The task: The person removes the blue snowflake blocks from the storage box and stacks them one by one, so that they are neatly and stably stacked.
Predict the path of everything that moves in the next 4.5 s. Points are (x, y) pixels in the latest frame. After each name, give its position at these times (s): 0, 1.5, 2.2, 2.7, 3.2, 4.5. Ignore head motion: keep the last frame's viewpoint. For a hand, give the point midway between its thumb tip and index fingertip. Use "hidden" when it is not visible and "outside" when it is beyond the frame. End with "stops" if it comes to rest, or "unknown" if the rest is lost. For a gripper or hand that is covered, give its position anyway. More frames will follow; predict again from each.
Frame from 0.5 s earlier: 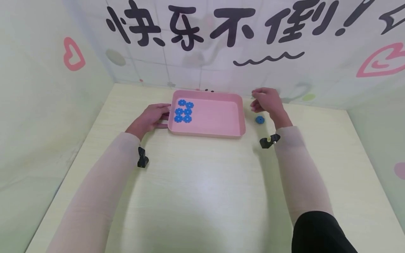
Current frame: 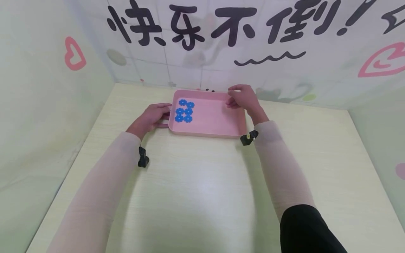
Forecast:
blue snowflake block: (188, 119) (188, 119) (189, 118) (191, 117) (192, 118) (236, 102)
right hand: (230, 91) (186, 118) (187, 119) (190, 121) (192, 118) (235, 99)

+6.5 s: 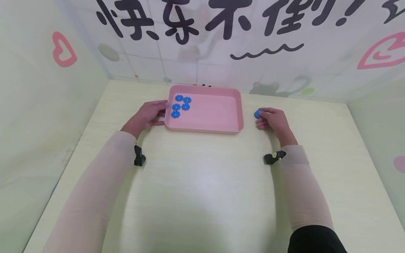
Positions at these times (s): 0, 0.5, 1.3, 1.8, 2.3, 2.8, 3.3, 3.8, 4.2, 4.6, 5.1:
right hand: (261, 110) (261, 111) (258, 96) (240, 89) (221, 91) (203, 97) (188, 103) (186, 107) (187, 110) stops

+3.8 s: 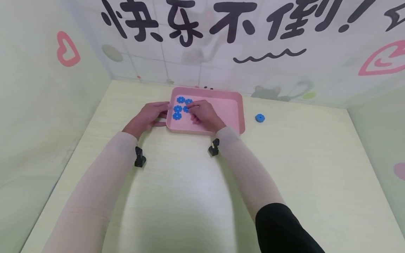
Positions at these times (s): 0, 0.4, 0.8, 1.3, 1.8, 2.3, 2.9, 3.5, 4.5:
blue snowflake block: (186, 109) (187, 110) (188, 111) (190, 109) (198, 105) (210, 104) (229, 104) (248, 106) (259, 117)
right hand: (188, 109) (188, 111) (189, 110) (190, 112) (196, 106) (209, 103) (229, 101) (249, 102) (263, 112)

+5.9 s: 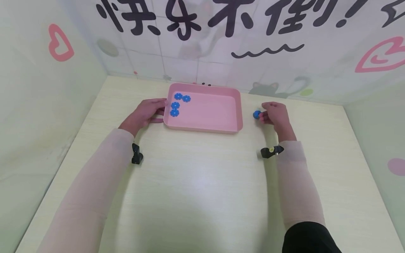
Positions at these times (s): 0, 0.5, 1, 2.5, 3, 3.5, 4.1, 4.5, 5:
blue snowflake block: (186, 98) (186, 98) (186, 98) (186, 98) (186, 99) (188, 102) (188, 106) (191, 106) (201, 104)
right hand: (265, 104) (251, 91) (226, 91) (188, 95) (187, 98) (188, 103) (187, 103) (191, 104) (201, 102)

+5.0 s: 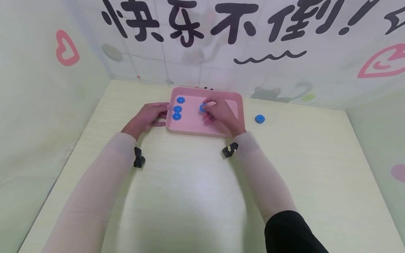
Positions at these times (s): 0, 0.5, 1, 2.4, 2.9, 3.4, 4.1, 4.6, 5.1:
blue snowflake block: (203, 108) (216, 109) (228, 108) (260, 116) stops
right hand: (204, 107) (215, 106) (229, 105) (265, 113) (264, 113) (264, 115) (267, 106) (247, 95) (222, 93)

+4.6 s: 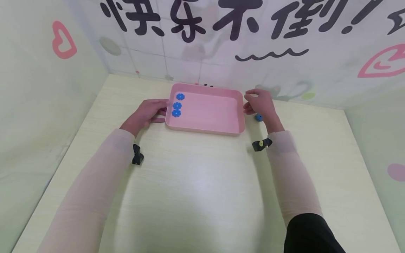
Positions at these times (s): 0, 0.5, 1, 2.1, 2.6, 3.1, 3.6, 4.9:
blue snowflake block: (177, 113) (177, 113) (177, 113) (177, 113) (176, 113) (179, 112) (180, 114) (224, 103)
right hand: (248, 93) (223, 91) (203, 96) (176, 110) (176, 112) (177, 112) (180, 113) (227, 99)

